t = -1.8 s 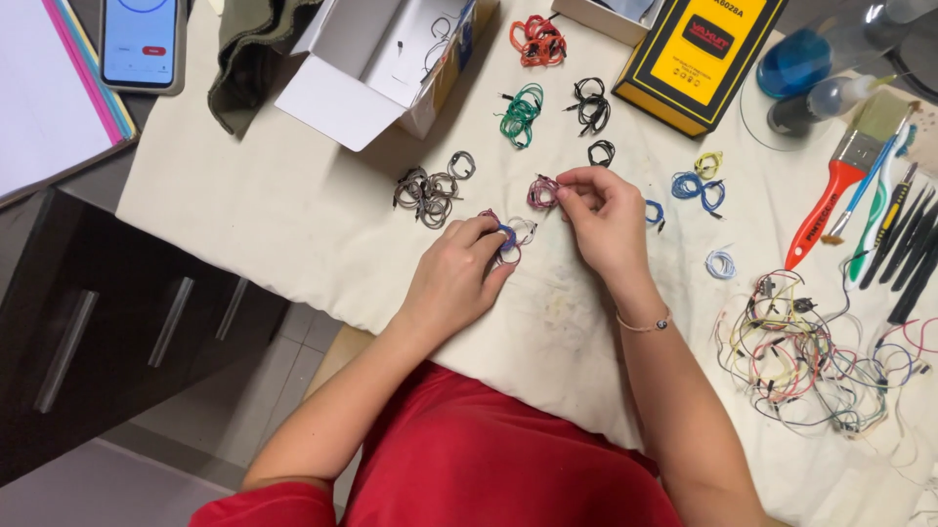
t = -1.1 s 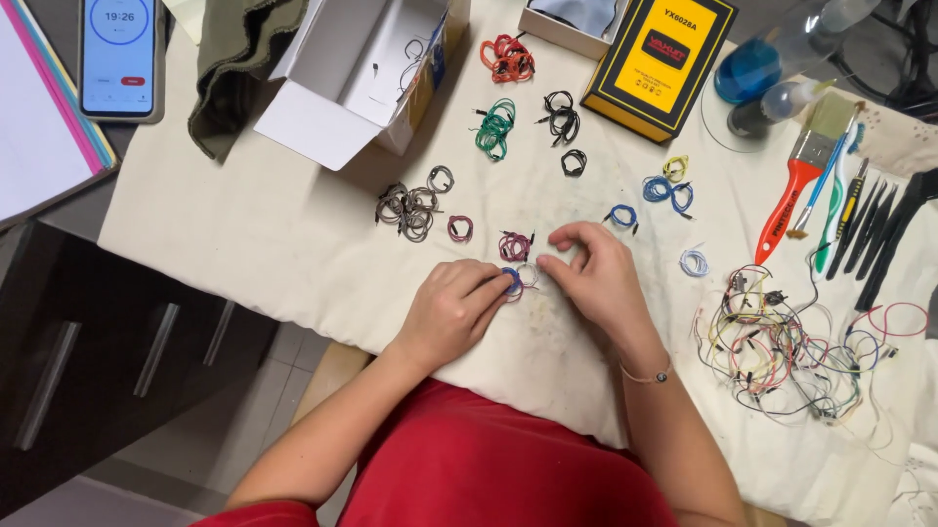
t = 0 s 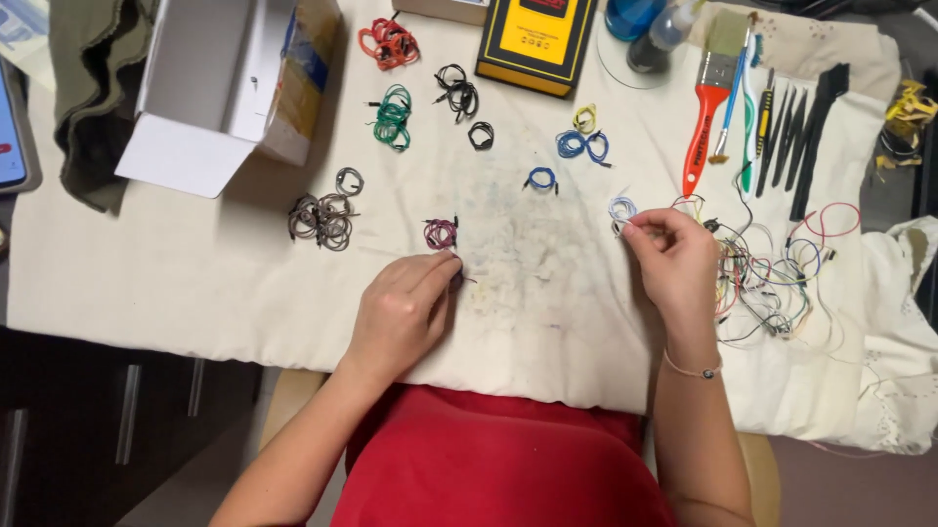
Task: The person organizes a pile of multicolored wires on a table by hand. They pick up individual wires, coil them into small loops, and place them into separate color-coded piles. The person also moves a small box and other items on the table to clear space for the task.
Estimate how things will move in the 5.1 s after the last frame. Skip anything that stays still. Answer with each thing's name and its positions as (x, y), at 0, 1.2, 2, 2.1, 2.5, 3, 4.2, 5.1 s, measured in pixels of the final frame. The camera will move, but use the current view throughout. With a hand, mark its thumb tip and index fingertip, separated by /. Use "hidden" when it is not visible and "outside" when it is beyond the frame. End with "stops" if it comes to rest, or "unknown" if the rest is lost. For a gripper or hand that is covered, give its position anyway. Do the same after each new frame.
blue wire coil: (541, 179) (579, 147) stops
small pale yellow wire coil: (585, 119) (585, 119) (606, 100) (600, 89) stops
gray jumper wire: hidden hidden hidden hidden hidden hidden (722, 185) (586, 267)
left hand: (445, 280)/(461, 264) (568, 165)/(571, 164) (510, 188)/(514, 167) (490, 191)/(489, 174) (472, 213)/(471, 194) (612, 319)/(622, 316) (740, 217)/(762, 218) (586, 298)/(601, 287)
right hand: (629, 232)/(633, 224) (630, 121)/(625, 100) (617, 97)/(614, 102) (609, 88)/(607, 90) (645, 103)/(643, 97) (759, 256)/(740, 251) (787, 294)/(781, 289) (600, 276)/(590, 283)

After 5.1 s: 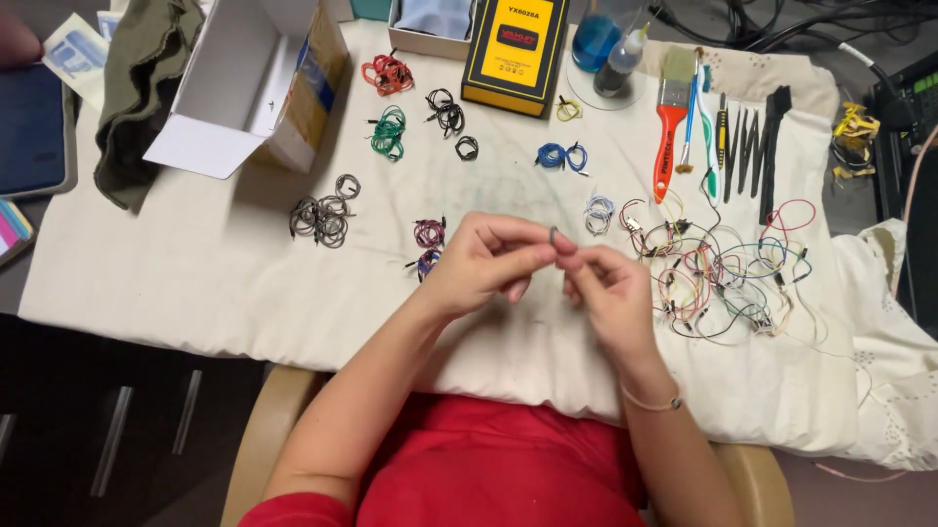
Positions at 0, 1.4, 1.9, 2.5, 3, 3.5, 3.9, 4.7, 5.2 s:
gray jumper wire: (554, 237) (579, 289) (578, 274) (571, 283) (591, 295) (571, 298) (560, 308) (559, 291) (506, 318)
left hand: (551, 256)/(565, 246) (571, 287)/(583, 278) (565, 276)/(575, 273) (559, 279)/(569, 276) (571, 297)/(584, 292) (557, 300)/(568, 294) (563, 303)/(578, 292) (554, 283)/(555, 286) (495, 313)/(502, 319)
right hand: (571, 252)/(563, 261) (591, 280)/(590, 273) (582, 279)/(582, 259) (580, 283)/(582, 275) (611, 277)/(629, 263) (577, 296)/(569, 292) (570, 322)/(558, 333) (557, 294)/(575, 291) (520, 318)/(525, 326)

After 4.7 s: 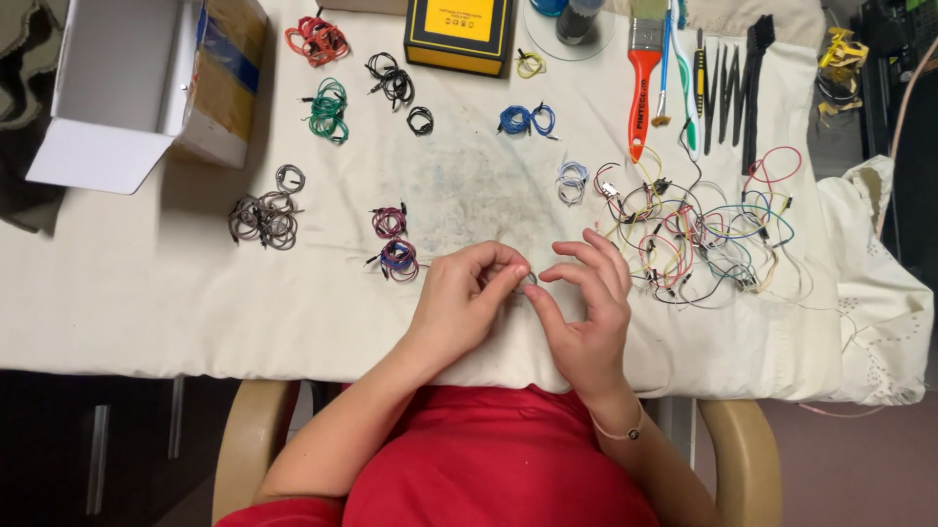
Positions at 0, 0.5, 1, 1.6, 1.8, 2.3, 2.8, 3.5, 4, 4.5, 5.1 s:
gray jumper wire: (529, 278) (473, 317) (335, 273) (213, 234) (212, 237) (354, 182) (264, 191) stops
gray wire coil: (290, 179) (290, 179) (290, 179) (300, 169) (311, 154) (406, 162) (323, 176) (263, 188) (293, 194) (290, 193) (286, 191)
bunch of gray wire coils: (264, 220) (264, 220) (264, 220) (264, 220) (264, 220) (264, 220) (244, 238) (213, 267) (232, 250) (264, 246) (280, 248)
left hand: (523, 270)/(525, 272) (458, 320)/(467, 322) (304, 342)/(306, 331) (189, 237)/(184, 225) (188, 243)/(182, 235) (337, 180)/(342, 176) (272, 187)/(270, 159) (192, 222)/(213, 216) (179, 215)/(229, 176) (209, 213)/(267, 180) (241, 217)/(287, 194)
right hand: (527, 283)/(545, 278) (489, 313)/(496, 320) (341, 354)/(335, 355) (308, 183)/(308, 177) (323, 167)/(320, 163) (410, 176)/(407, 167) (334, 188)/(316, 159) (273, 202)/(252, 177) (306, 204)/(288, 181) (269, 219)/(270, 212) (477, 204)/(473, 191)

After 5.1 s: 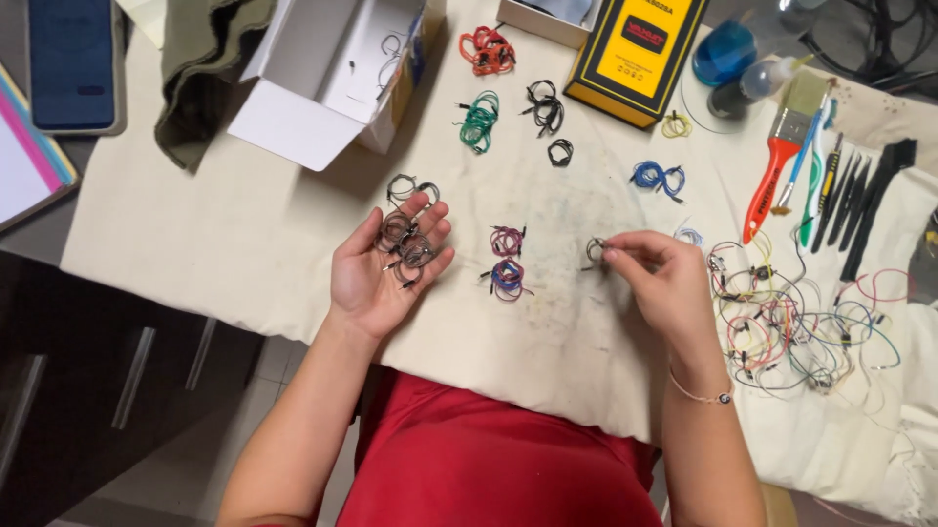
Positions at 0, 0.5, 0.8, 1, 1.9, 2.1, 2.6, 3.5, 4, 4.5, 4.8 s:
bunch of gray wire coils: (405, 246) (431, 259) (473, 270) (485, 277) (475, 293) (480, 296) (491, 300) (506, 292) (446, 252) (429, 225) (419, 209)
brown wire coil: hidden hidden hidden hidden (621, 257) (598, 256) (602, 248) stops
brown wire coil: hidden hidden hidden hidden hidden hidden (482, 320) (570, 289) (621, 271) stops
left hand: (379, 208)/(424, 195) (406, 220)/(460, 212) (446, 230)/(507, 222) (459, 235)/(518, 227) (466, 250)/(516, 246) (472, 254)/(521, 251) (476, 263)/(527, 256) (488, 274)/(526, 259) (415, 229)/(463, 212) (443, 201)/(434, 157) (530, 227)/(519, 177)
right hand: (604, 254)/(604, 241) (596, 258)/(595, 245) (610, 254)/(617, 230) (507, 293)/(512, 266) (635, 258)/(639, 250) (612, 254)/(610, 252) (512, 311)/(516, 292) (513, 329)/(502, 317) (608, 293)/(626, 257) (653, 339)/(669, 318) (764, 298)/(794, 287)

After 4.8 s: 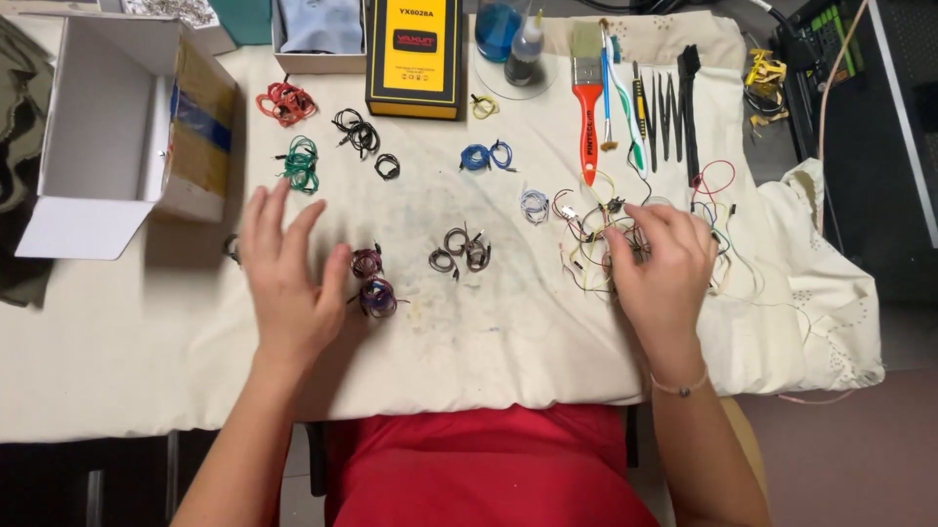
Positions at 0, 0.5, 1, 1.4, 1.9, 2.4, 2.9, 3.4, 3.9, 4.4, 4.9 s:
bunch of gray wire coils: (271, 264) (248, 246) stops
long yellow jumper wire: hidden (674, 211) (807, 118) (896, 64) (541, 231) (496, 338) (433, 312) (482, 373) (444, 295) (474, 380) (464, 373)
left hand: (347, 245)/(321, 204) (661, 310)/(676, 222) (650, 280)/(655, 230) (715, 231)/(681, 206) (464, 299)/(464, 339) (478, 319)/(502, 293) (432, 329)/(469, 313) (471, 393)/(492, 408) (446, 311)/(460, 288) (469, 407)/(478, 414) (459, 392)/(469, 401)
right hand: (609, 231)/(627, 212) (697, 190)/(679, 187) (809, 147)/(785, 159) (907, 83)/(865, 105) (614, 188)/(597, 197) (576, 396)/(537, 363) (484, 303)/(467, 285) (517, 341)/(506, 327) (472, 334)/(460, 328) (483, 365)/(470, 357) (473, 364)/(467, 363)

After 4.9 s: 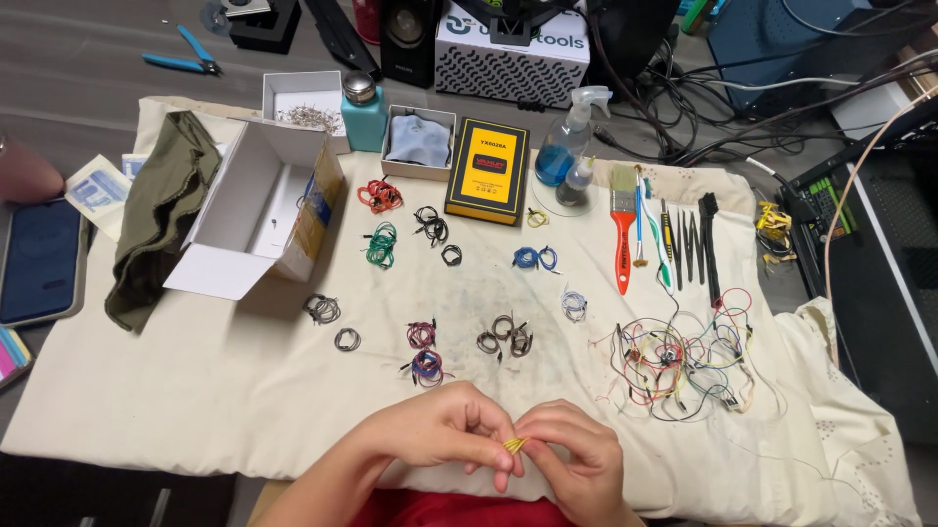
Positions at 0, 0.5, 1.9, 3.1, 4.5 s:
long yellow jumper wire: (514, 445) (521, 404) (515, 394) (515, 377) (526, 374)
left hand: (510, 461)/(517, 473) (529, 411)/(509, 428) (508, 395)/(512, 396) (503, 371)/(507, 372) (518, 374)/(522, 370)
right hand: (523, 437)/(517, 436) (538, 407)/(531, 411) (543, 386)/(514, 370) (505, 390)/(522, 372) (535, 376)/(537, 369)

